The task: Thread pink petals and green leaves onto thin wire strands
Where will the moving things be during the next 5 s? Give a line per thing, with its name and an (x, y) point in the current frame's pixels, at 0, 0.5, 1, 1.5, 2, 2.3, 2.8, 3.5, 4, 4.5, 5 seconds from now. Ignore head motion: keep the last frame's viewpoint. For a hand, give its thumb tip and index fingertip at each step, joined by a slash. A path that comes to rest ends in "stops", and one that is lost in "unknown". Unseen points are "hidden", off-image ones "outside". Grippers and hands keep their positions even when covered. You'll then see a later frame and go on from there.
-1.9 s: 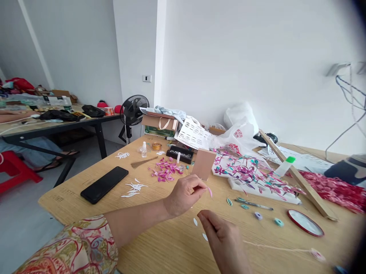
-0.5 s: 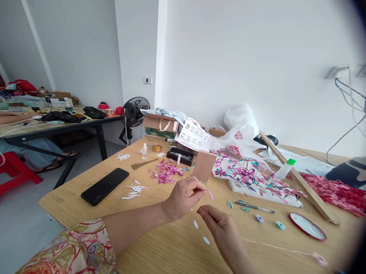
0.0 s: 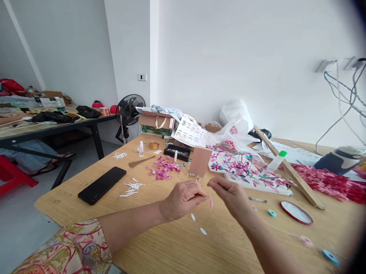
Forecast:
thin wire with pink thread-wrapped petals: (210, 201) (208, 199) (205, 189) (212, 204) (205, 192) (208, 208) (203, 191) (203, 193) (207, 210) (208, 191) (218, 173)
light pink thread: (283, 232) (283, 235) (267, 233) (287, 234) (268, 236) (290, 237) (264, 235) (265, 233) (285, 236) (280, 231) (279, 222)
left hand: (206, 197)/(208, 202) (205, 195)/(208, 198) (202, 187)/(205, 191) (211, 201)/(212, 206) (203, 190)/(206, 195) (207, 203)/(209, 211) (200, 189)/(203, 193) (201, 190)/(202, 193) (205, 206)/(207, 211) (209, 188)/(206, 190) (217, 171)/(221, 174)
right hand: (211, 182)/(211, 191) (212, 199)/(210, 209) (200, 203)/(200, 213) (215, 183)/(215, 191) (200, 209)/(201, 224) (220, 193)/(219, 202) (197, 214)/(195, 227) (197, 208)/(197, 221) (218, 186)/(217, 194) (203, 191)/(206, 201) (224, 174)/(222, 175)

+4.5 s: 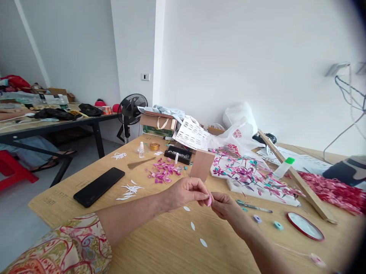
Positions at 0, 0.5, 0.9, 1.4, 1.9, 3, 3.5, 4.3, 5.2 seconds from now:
thin wire with pink thread-wrapped petals: (210, 200) (221, 180) (221, 188) (220, 190) (219, 186) (217, 186) (216, 183) (216, 188) (214, 188)
light pink thread: (290, 250) (289, 240) (288, 232) (287, 223) hidden (271, 221) (269, 221) (278, 233) (283, 245)
left hand: (211, 197)/(208, 199) (220, 178)/(224, 181) (220, 185)/(222, 188) (222, 188)/(219, 191) (220, 185)/(217, 188) (220, 183)/(216, 187) (217, 182)/(215, 185) (214, 187)/(214, 189) (213, 186)/(211, 187)
right hand: (204, 199)/(207, 209) (227, 182)/(225, 182) (219, 188)/(221, 194) (225, 189)/(221, 194) (226, 190)/(223, 187) (215, 191)/(214, 192) (216, 192)/(210, 195) (214, 196)/(210, 202) (213, 209)/(210, 214)

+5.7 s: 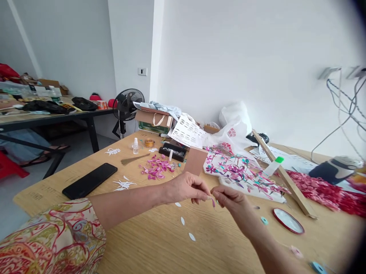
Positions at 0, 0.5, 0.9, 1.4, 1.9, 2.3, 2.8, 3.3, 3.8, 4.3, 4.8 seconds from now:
thin wire with pink thread-wrapped petals: (213, 202) (208, 200) (213, 195) (211, 212) (205, 192) (214, 212) (206, 197) (208, 193) (213, 212) (205, 192) (208, 199)
light pink thread: (282, 245) (277, 243) (273, 241) (270, 240) (267, 239) (279, 244) (273, 241) (268, 239) (270, 240) (272, 241) (273, 241)
left hand: (212, 199)/(211, 200) (206, 198)/(209, 203) (212, 193)/(209, 193) (209, 209)/(210, 214) (204, 191)/(204, 193) (212, 209)/(212, 210) (204, 196)/(205, 199) (208, 191)/(205, 192) (210, 210)/(212, 213) (204, 191)/(203, 193) (208, 197)/(204, 196)
right hand: (214, 191)/(213, 199) (224, 205)/(219, 211) (207, 199)/(206, 208) (224, 188)/(220, 193) (209, 217)/(202, 224) (213, 190)/(211, 199) (214, 210)/(206, 216) (205, 202)/(205, 210) (221, 194)/(218, 200) (211, 219)/(206, 225) (207, 196)/(206, 204)

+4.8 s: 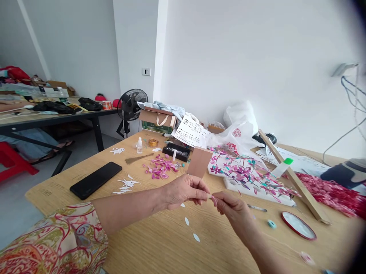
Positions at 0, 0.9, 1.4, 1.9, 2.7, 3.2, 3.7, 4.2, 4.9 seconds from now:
thin wire with pink thread-wrapped petals: (214, 200) (214, 192) (219, 216) (212, 198) (213, 197) (214, 194) (218, 214) (214, 189) (215, 186)
light pink thread: (283, 245) (273, 241) (277, 243) (282, 246) (279, 245) (275, 242) (273, 241) (272, 239) hidden
left hand: (213, 198)/(209, 197) (213, 190)/(210, 190) (216, 213)/(216, 214) (210, 197)/(211, 200) (213, 196)/(212, 197) (214, 192)/(210, 192) (213, 210)/(217, 214) (214, 187)/(211, 188) (214, 183)/(212, 183)
right hand: (212, 196)/(211, 205) (209, 209)/(207, 216) (225, 193)/(222, 199) (220, 212)/(213, 218) (216, 213)/(210, 221) (212, 201)/(210, 208) (225, 195)/(220, 200) (210, 205)/(207, 212) (212, 187)/(211, 195)

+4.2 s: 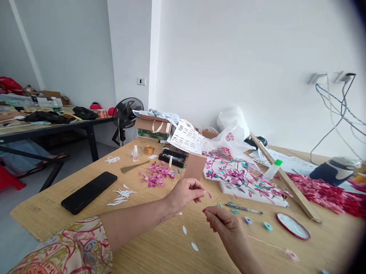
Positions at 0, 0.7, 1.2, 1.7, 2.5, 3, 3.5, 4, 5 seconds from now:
thin wire with pink thread-wrapped petals: (209, 195) (210, 191) (204, 189) (203, 192) (206, 196) (219, 189) (214, 191) stops
light pink thread: (265, 242) hidden hidden (247, 221) (257, 226) (264, 226) (262, 226) (259, 226) (256, 226)
left hand: (209, 192)/(206, 193) (209, 189)/(207, 189) (203, 185)/(200, 188) (204, 190)/(201, 193) (204, 194)/(203, 199) (197, 189)/(199, 191) (214, 189)/(213, 191) (212, 187)/(213, 194) (213, 191)/(212, 197)
right hand: (206, 211)/(203, 219) (208, 193)/(207, 201) (203, 196)/(201, 199) (203, 193)/(203, 197) (210, 193)/(210, 196) (222, 188)/(222, 191) (217, 189)/(216, 192) (215, 190)/(214, 193) (214, 191)/(213, 194)

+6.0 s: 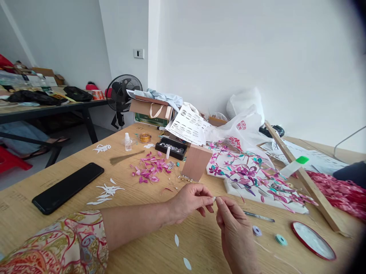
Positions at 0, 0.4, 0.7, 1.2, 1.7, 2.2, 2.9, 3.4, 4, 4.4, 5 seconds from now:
thin wire with pink thread-wrapped petals: (214, 199) (213, 198) (215, 198) (213, 199) (213, 199) (214, 198) (212, 198) (211, 198) (207, 192) (205, 220) (205, 208)
light pink thread: (277, 258) (277, 258) (277, 258) (276, 257) (275, 257) (275, 257) (271, 254) (273, 256) (273, 270) outside outside
left hand: (217, 199)/(214, 202) (216, 195)/(212, 205) (217, 201)/(215, 203) (218, 200)/(213, 200) (217, 203)/(215, 207) (215, 199)/(213, 198) (216, 198)/(212, 201) (213, 198)/(213, 200) (205, 189)/(205, 192) (204, 217)/(206, 224) (203, 205)/(204, 209)
right hand: (217, 198)/(215, 200) (218, 198)/(216, 200) (220, 197)/(218, 199) (217, 199)/(215, 199) (217, 198)/(215, 200) (218, 198)/(216, 200) (214, 199)/(212, 200) (215, 198)/(214, 199) (201, 204)/(202, 206) (212, 217)/(210, 225) (203, 238)/(201, 244)

